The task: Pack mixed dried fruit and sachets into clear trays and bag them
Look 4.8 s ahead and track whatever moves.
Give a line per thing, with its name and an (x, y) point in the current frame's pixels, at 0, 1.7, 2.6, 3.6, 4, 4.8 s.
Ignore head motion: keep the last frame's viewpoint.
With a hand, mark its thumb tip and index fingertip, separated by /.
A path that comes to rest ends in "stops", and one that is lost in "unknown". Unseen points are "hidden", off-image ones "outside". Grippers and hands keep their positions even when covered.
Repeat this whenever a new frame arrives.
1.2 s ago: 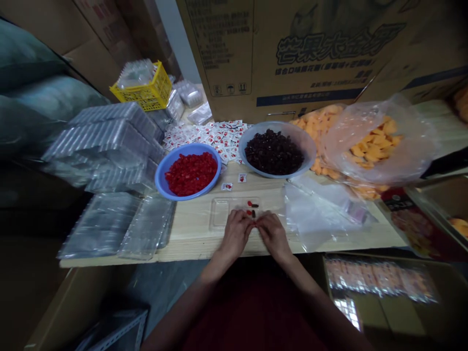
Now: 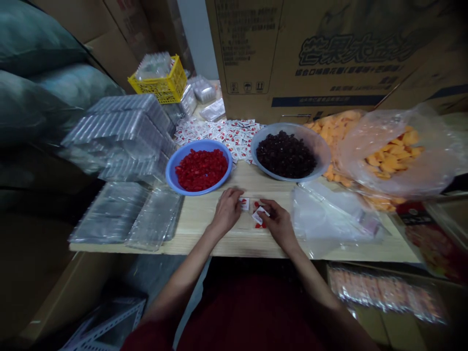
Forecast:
small white and red sachet: (260, 214) (246, 221) stops
orange dried mango piece: hidden hidden (241, 217) (228, 220) stops
left hand: (242, 203)/(247, 195) (244, 216)/(244, 211) (241, 223)/(235, 212) (220, 217)/(219, 209) unknown

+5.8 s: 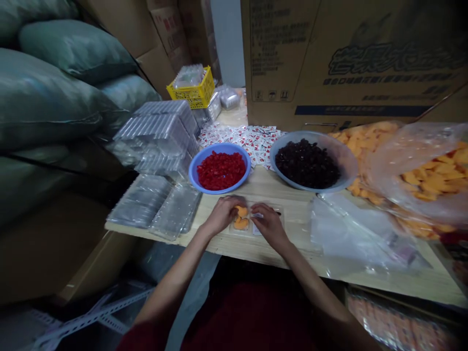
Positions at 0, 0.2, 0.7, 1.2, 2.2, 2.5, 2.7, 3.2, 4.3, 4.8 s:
clear plastic tray lid: hidden hidden hidden (179, 208) (179, 208) (179, 208) (179, 208) (179, 208) (180, 206) (168, 203)
left hand: (238, 211)/(246, 208) (239, 211)/(247, 209) (254, 227)/(254, 207) (190, 210)/(189, 213) (192, 206)/(192, 210) (193, 205)/(193, 209) (193, 205)/(192, 210) (191, 206)/(194, 209) (193, 209)/(187, 209) (168, 218)/(166, 222)
right hand: (252, 216)/(249, 215) (250, 217)/(243, 217) (277, 205)/(258, 204) (272, 226)/(266, 222) (274, 233)/(270, 227) (276, 234)/(272, 228) (278, 234)/(274, 229) (278, 237)/(274, 231) (257, 241)/(254, 236) (249, 240)/(244, 235)

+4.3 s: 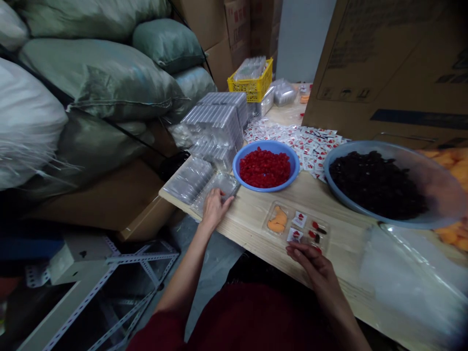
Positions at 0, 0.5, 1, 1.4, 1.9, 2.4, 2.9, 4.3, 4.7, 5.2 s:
clear compartment tray: (296, 227) (296, 227) (296, 227) (296, 227) (296, 227) (292, 254) (306, 260) (302, 244) (315, 243) (343, 262)
red dried fruit pieces: (315, 249) (315, 249) (315, 249) (315, 249) (313, 262) (310, 277) (328, 289) (335, 262) (352, 261) (376, 280)
small white and red sachet: (300, 218) (300, 218) (300, 218) (300, 218) (300, 218) (295, 244) (311, 246) (304, 231) (317, 229) (345, 249)
small white and red sachet: (295, 236) (295, 236) (295, 236) (295, 236) (295, 236) (289, 262) (301, 267) (300, 250) (313, 250) (341, 269)
orange dried mango piece: (276, 225) (276, 225) (276, 225) (276, 225) (273, 238) (270, 252) (274, 253) (272, 252) (284, 251) (307, 265)
orange dried mango piece: (280, 215) (280, 215) (280, 215) (280, 215) (276, 226) (272, 238) (282, 239) (277, 236) (288, 234) (310, 248)
clear plastic tray lid: (219, 192) (217, 187) (292, 237) (296, 225) (296, 214) (289, 252) (300, 257) (288, 239) (299, 238) (323, 252)
left hand: (231, 197)/(226, 197) (218, 201)/(215, 204) (273, 225)/(260, 208) (272, 213)/(271, 202) (285, 208)/(289, 195) (272, 243)/(259, 217) (282, 241)/(281, 232) (280, 241)/(282, 228) (292, 240)/(292, 228) (320, 256)/(312, 243)
right hand: (296, 251)/(290, 243) (288, 247)/(280, 240) (326, 252)/(331, 237) (318, 233)/(331, 222) (313, 218)/(313, 207) (312, 258)/(323, 240) (332, 262)/(329, 248) (387, 292)/(381, 296) (385, 271)/(385, 290) (389, 282)/(387, 289)

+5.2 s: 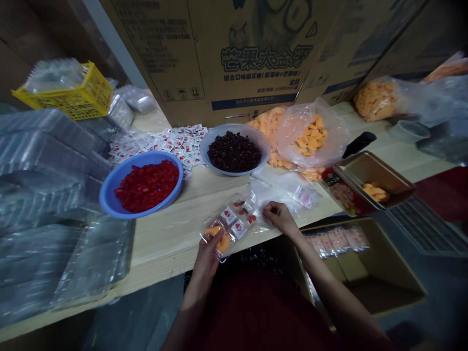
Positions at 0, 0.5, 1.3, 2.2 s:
clear compartment tray: (230, 224) (236, 229) (242, 230) (261, 216)
red dried fruit pieces: (252, 218) (257, 227) hidden (280, 212)
small white and red sachet: (227, 214) (236, 220) (239, 218) hidden
small white and red sachet: (238, 227) (244, 234) (250, 233) hidden
orange dried mango piece: (224, 243) (227, 249) (234, 247) (255, 232)
orange dried mango piece: (214, 231) (222, 236) (225, 232) (250, 220)
clear plastic tray lid: (230, 223) (237, 229) (243, 229) (261, 215)
left hand: (225, 230)/(221, 223) (231, 236)/(228, 225) (236, 230)/(234, 224) (248, 233)/(251, 230)
right hand: (264, 211)/(267, 215) (260, 206)/(259, 209) (264, 217)/(264, 222) (264, 228)/(266, 235)

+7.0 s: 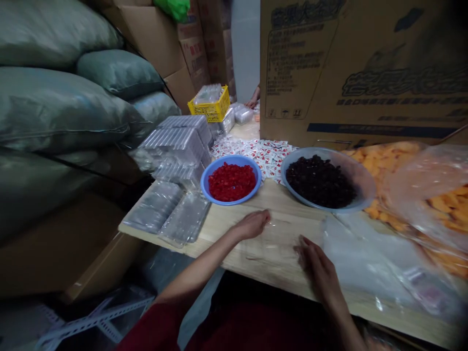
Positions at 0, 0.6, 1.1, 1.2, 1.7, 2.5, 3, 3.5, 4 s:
clear compartment tray: (272, 242) (279, 234) stops
red dried fruit piece: hidden hidden (250, 188) (274, 209) (291, 226) stops
dark dried fruit piece: hidden hidden hidden (343, 178) (294, 228) stops
left hand: (266, 222)/(269, 223) (235, 192)/(230, 190) (250, 192)/(252, 188) (271, 211)/(274, 208) (270, 200)/(271, 200) (234, 176)/(233, 173) (296, 239)/(297, 241) (236, 192)/(235, 189) (233, 184)/(235, 184)
right hand: (306, 248)/(303, 238) (341, 209)/(338, 203) (343, 178)/(339, 179) (342, 181)/(338, 180) (297, 229)/(293, 232) (345, 184)/(341, 183) (297, 237)/(294, 238) (352, 201)/(344, 198) (324, 226)/(320, 223)

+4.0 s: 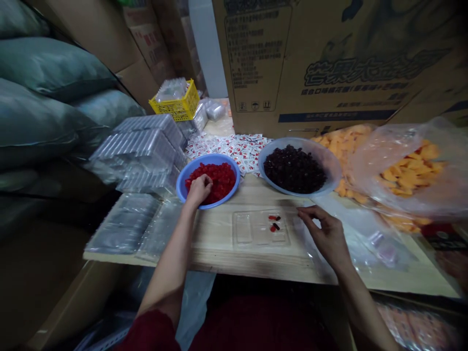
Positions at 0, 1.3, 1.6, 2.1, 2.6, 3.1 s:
red dried fruit pieces: (208, 180) (281, 237) (281, 237) (281, 237) hidden hidden
small white and red sachet: hidden hidden hidden hidden (256, 209) (262, 223)
small white and red sachet: hidden hidden (269, 199) (266, 217) (262, 238) (261, 241)
left hand: (213, 185)/(215, 184) (255, 167)/(251, 158) (260, 187)/(261, 178) (259, 192)/(258, 190) (254, 211)/(261, 207) (260, 216)/(266, 214)
right hand: (300, 214)/(297, 211) (295, 239)/(289, 239) (293, 228)/(288, 229) (276, 202)/(271, 198) (266, 235)/(257, 236) (266, 247)/(257, 245)

